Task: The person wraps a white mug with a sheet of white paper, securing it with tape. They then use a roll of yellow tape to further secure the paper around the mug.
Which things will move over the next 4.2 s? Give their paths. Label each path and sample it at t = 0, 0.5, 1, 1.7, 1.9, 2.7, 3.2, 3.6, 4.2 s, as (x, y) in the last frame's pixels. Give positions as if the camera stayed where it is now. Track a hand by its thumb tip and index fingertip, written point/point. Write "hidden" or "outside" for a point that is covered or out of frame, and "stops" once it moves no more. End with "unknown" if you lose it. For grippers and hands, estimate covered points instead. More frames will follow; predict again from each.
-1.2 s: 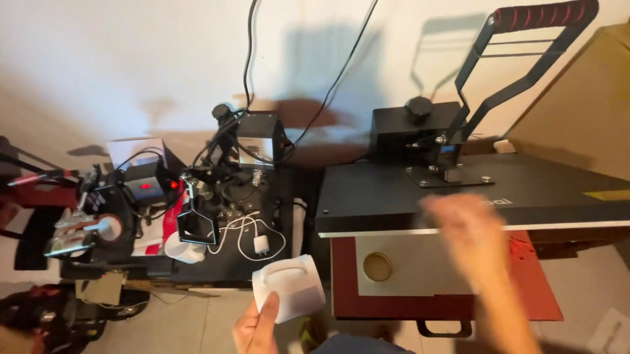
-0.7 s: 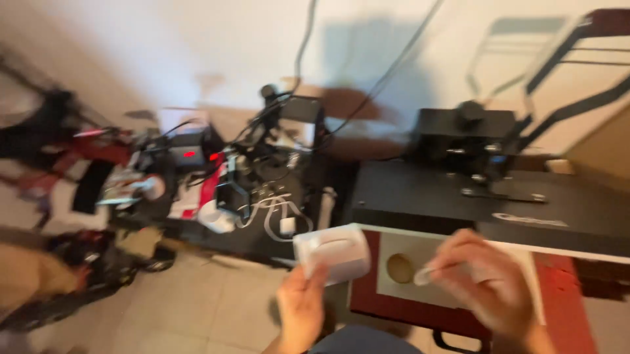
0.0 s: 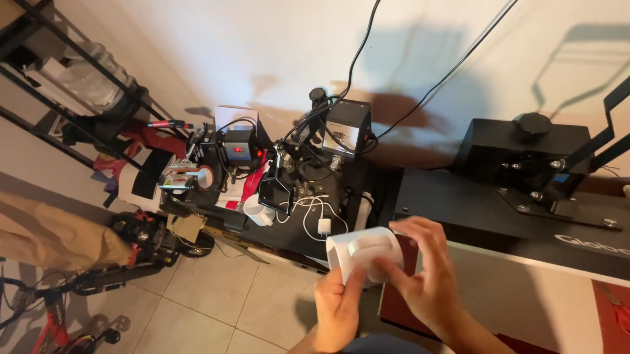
white mug wrapped in paper: (364, 256) (366, 257) (363, 258) (366, 264) (365, 265) (362, 264) (362, 262) (364, 267) (359, 269)
small strip of tape: (431, 266) (405, 253) (396, 256) (384, 261) (385, 261) hidden hidden hidden hidden
right hand: (377, 262)/(395, 232) (371, 275)/(393, 221) (369, 289)/(383, 258) (389, 261)/(391, 259) (398, 259)/(396, 258) (375, 295)/(372, 275) (377, 270)/(374, 255) (371, 279)/(369, 266) (368, 276)/(370, 259)

